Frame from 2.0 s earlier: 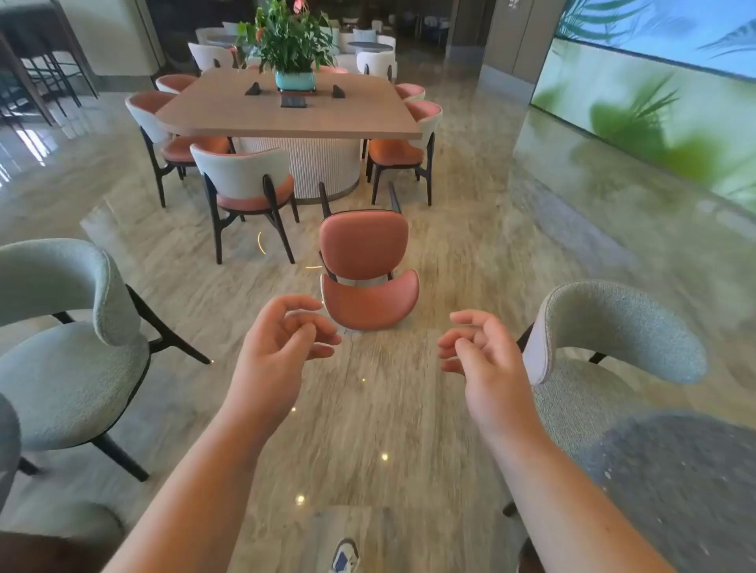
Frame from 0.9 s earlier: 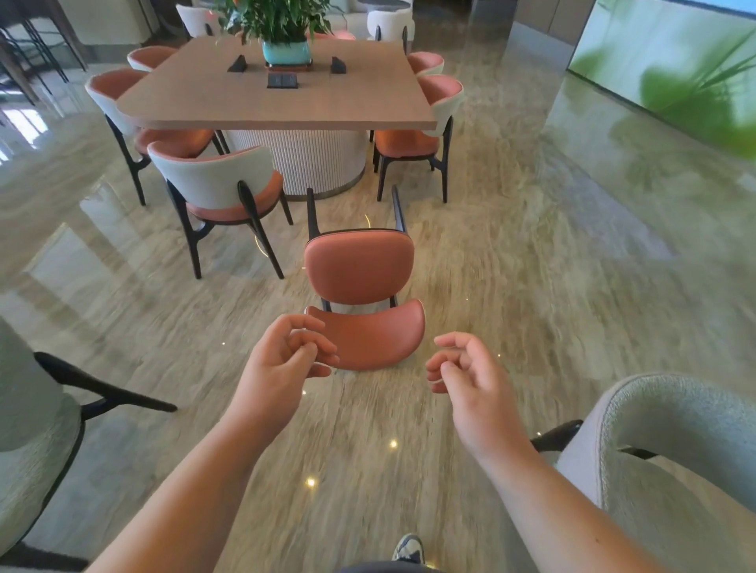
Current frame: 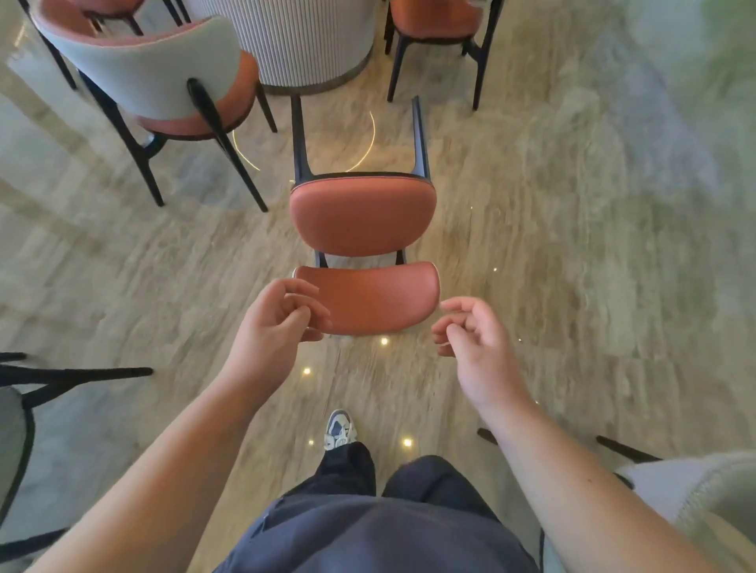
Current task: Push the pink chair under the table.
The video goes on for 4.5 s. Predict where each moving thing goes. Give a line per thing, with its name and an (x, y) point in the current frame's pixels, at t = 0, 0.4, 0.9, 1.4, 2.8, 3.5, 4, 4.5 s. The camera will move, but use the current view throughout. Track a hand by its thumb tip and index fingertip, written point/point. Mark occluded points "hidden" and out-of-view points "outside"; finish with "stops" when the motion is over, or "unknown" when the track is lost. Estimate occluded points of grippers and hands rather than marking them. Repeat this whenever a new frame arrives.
pink chair with black legs: (363, 240) (363, 240) (363, 240) (363, 240) (359, 244) (359, 144) (361, 121) (355, 84)
left hand: (293, 314)/(313, 297) (321, 276)/(338, 261) (350, 306)/(359, 299) (344, 345)/(344, 343) (335, 285)/(331, 292) (330, 172)/(325, 183) (329, 141)/(323, 152) (329, 100)/(323, 111)
right hand: (454, 328)/(441, 310) (456, 298)/(446, 283) (424, 317)/(416, 310) (399, 341)/(400, 337) (393, 281)/(399, 281) (397, 173)/(403, 179) (396, 144)/(401, 153) (392, 100)/(400, 112)

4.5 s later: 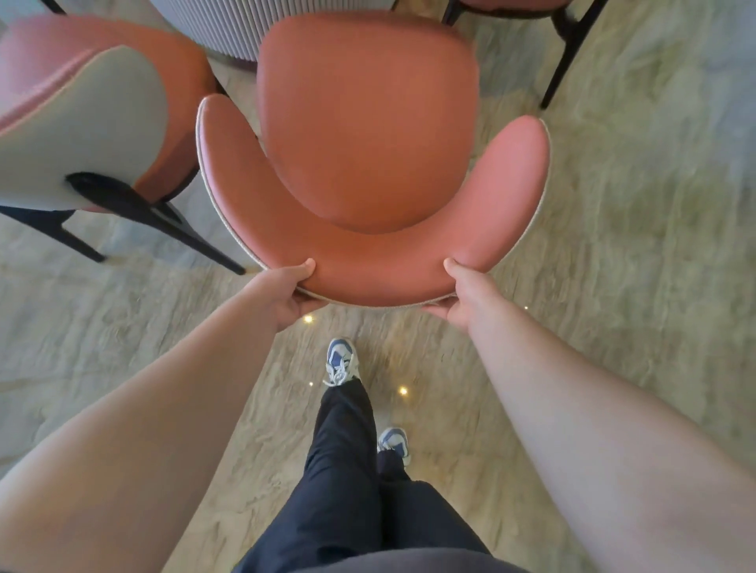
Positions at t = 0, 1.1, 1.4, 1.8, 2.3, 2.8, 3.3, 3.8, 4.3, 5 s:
pink chair with black legs: (371, 183) (376, 91) (379, 73) stops
left hand: (319, 267)/(310, 271) (319, 177)/(309, 187) (319, 154)/(312, 162) (317, 139)/(306, 151) (316, 117)/(304, 133) (364, 109)/(363, 92) (354, 118)/(354, 125) (268, 50)/(239, 14) (268, 55)/(230, 22) (250, 51)/(232, 18)
right hand: (437, 263)/(446, 266) (441, 179)/(442, 182) (440, 154)/(441, 158) (441, 137)/(442, 138) (442, 116)/(445, 125) (406, 101)/(406, 71) (401, 113)/(400, 121) (483, 70)/(507, 32) (484, 88)/(511, 53) (489, 72)/(509, 43)

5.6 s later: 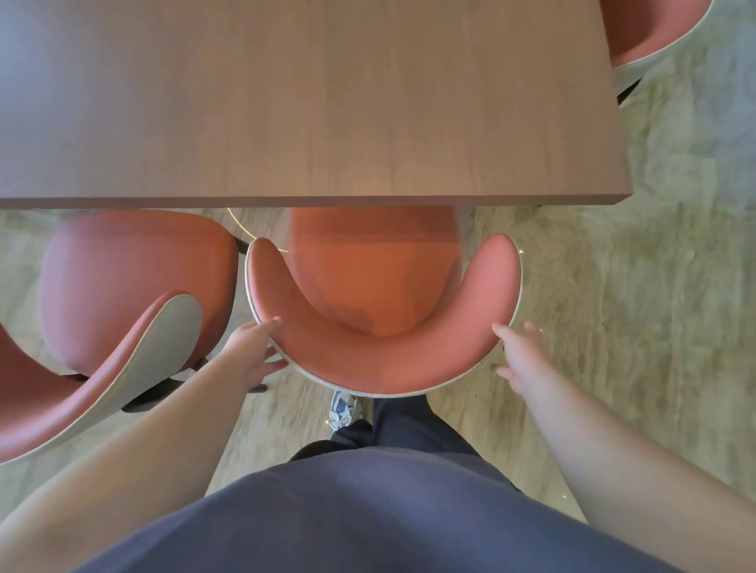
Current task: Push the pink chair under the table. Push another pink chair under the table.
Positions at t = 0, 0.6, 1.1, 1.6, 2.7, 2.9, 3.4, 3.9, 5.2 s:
pink chair with black legs: (380, 301) (387, 300) (384, 300) (383, 293) (388, 282) (388, 283) (245, 269) stops
left hand: (282, 324)/(284, 327) (291, 291)/(275, 296) (288, 297)/(269, 296) (272, 284)/(265, 275) (286, 253)/(277, 248) (282, 251)/(276, 248) (279, 267)/(260, 241) (191, 355)/(167, 320) outside
right hand: (496, 326)/(527, 321) (474, 292)/(482, 300) (481, 301)/(494, 298) (490, 285)/(500, 286) (494, 256)/(503, 261) (495, 256)/(505, 260) (496, 277)/(503, 239) (425, 299)/(413, 249) outside

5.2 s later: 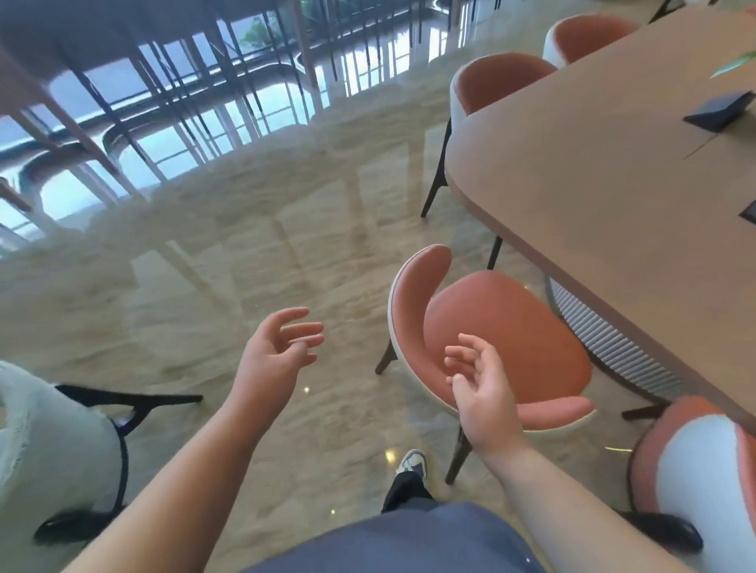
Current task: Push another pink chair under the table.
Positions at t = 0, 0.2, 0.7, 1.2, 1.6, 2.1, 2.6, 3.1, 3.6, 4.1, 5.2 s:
pink chair with black legs: (484, 348) (484, 348) (484, 348) (484, 348) (484, 348) (458, 361) (455, 362) (457, 364) (460, 361) (462, 359) (486, 338)
left hand: (296, 348)/(307, 316) (313, 281)/(326, 252) (385, 235)/(399, 221) (423, 237)/(430, 235) (421, 257)/(425, 247) (432, 266)/(424, 250) (438, 272)/(423, 264) (437, 273)/(427, 269) (434, 275)/(423, 269) (432, 276)/(420, 275) (451, 254)/(451, 247)
right hand: (460, 379)/(456, 341) (461, 328)/(459, 292) (498, 308)/(507, 276) (519, 357)/(538, 334) (533, 394)/(554, 379) (539, 393)/(573, 395) (553, 396)/(601, 423) (553, 396)/(571, 430) (540, 399)/(558, 435) (540, 403)/(545, 437) (581, 390)/(591, 395)

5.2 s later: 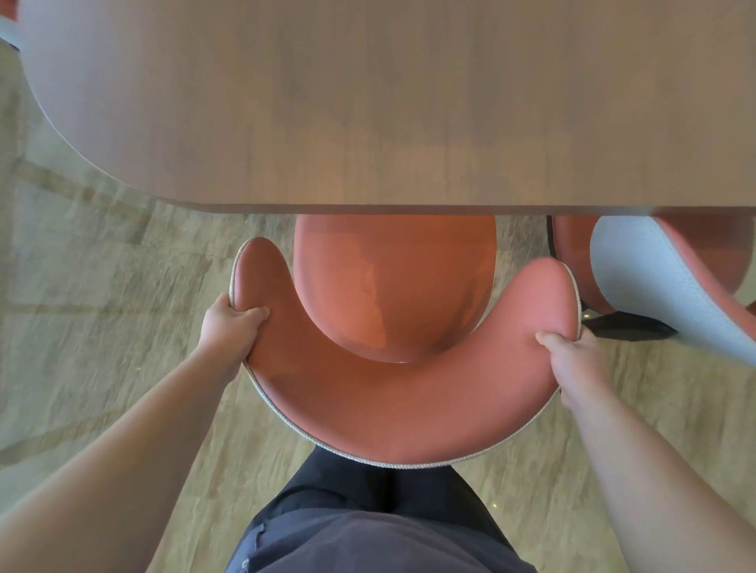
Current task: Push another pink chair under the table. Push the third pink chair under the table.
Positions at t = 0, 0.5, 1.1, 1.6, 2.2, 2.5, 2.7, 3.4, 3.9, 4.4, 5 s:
pink chair with black legs: (398, 343) (397, 314) (399, 311) (396, 290) stops
left hand: (266, 308)/(255, 300) (275, 269)/(269, 263) (283, 257)/(265, 261) (262, 274)/(246, 238) (171, 346)/(159, 296) (57, 436)/(21, 385) (68, 462)/(29, 419) outside unknown
right hand: (537, 334)/(547, 325) (530, 280)/(537, 278) (528, 262)/(548, 268) (541, 284)/(564, 250) (435, 296)/(412, 251) (424, 341)/(391, 300) (531, 386)/(518, 341) unknown

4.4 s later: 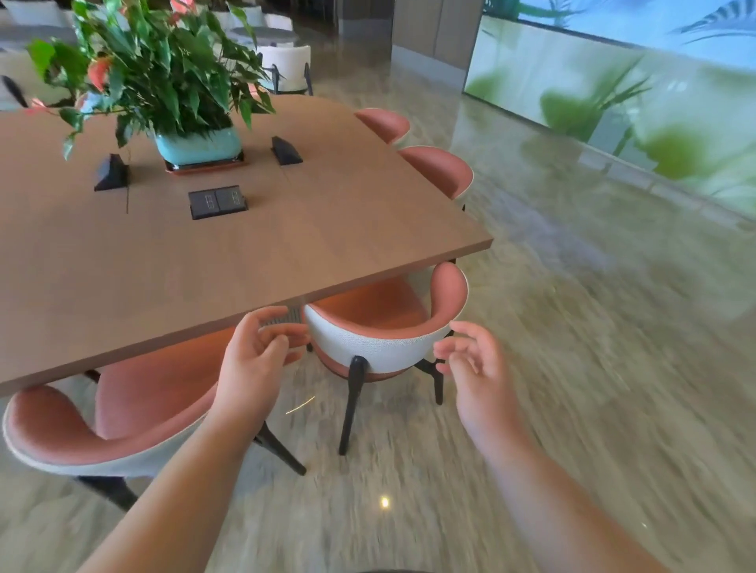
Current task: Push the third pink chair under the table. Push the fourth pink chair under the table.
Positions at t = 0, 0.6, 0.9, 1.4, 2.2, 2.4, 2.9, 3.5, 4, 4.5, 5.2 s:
pink chair with black legs: (384, 327) (384, 327) (384, 327) (384, 327) (401, 336) (401, 335) (391, 335) (386, 329) (380, 324) stops
left hand: (272, 341)/(286, 316) (296, 298)/(303, 279) (307, 292)/(313, 274) (321, 303)/(310, 305) (335, 313)/(320, 320) (331, 316)/(323, 316) (317, 323)/(311, 321) (312, 319)/(304, 321) (311, 314)/(305, 306) (301, 272)/(302, 263) (250, 279)/(257, 263)
right hand: (457, 358)/(448, 328) (430, 289)/(419, 267) (419, 277)/(408, 259) (442, 272)/(434, 259) (443, 283)/(454, 282) (446, 282)/(457, 281) (439, 285)/(445, 285) (432, 284)/(441, 283) (432, 278)/(434, 270) (404, 244)/(393, 231) (386, 258)/(373, 242)

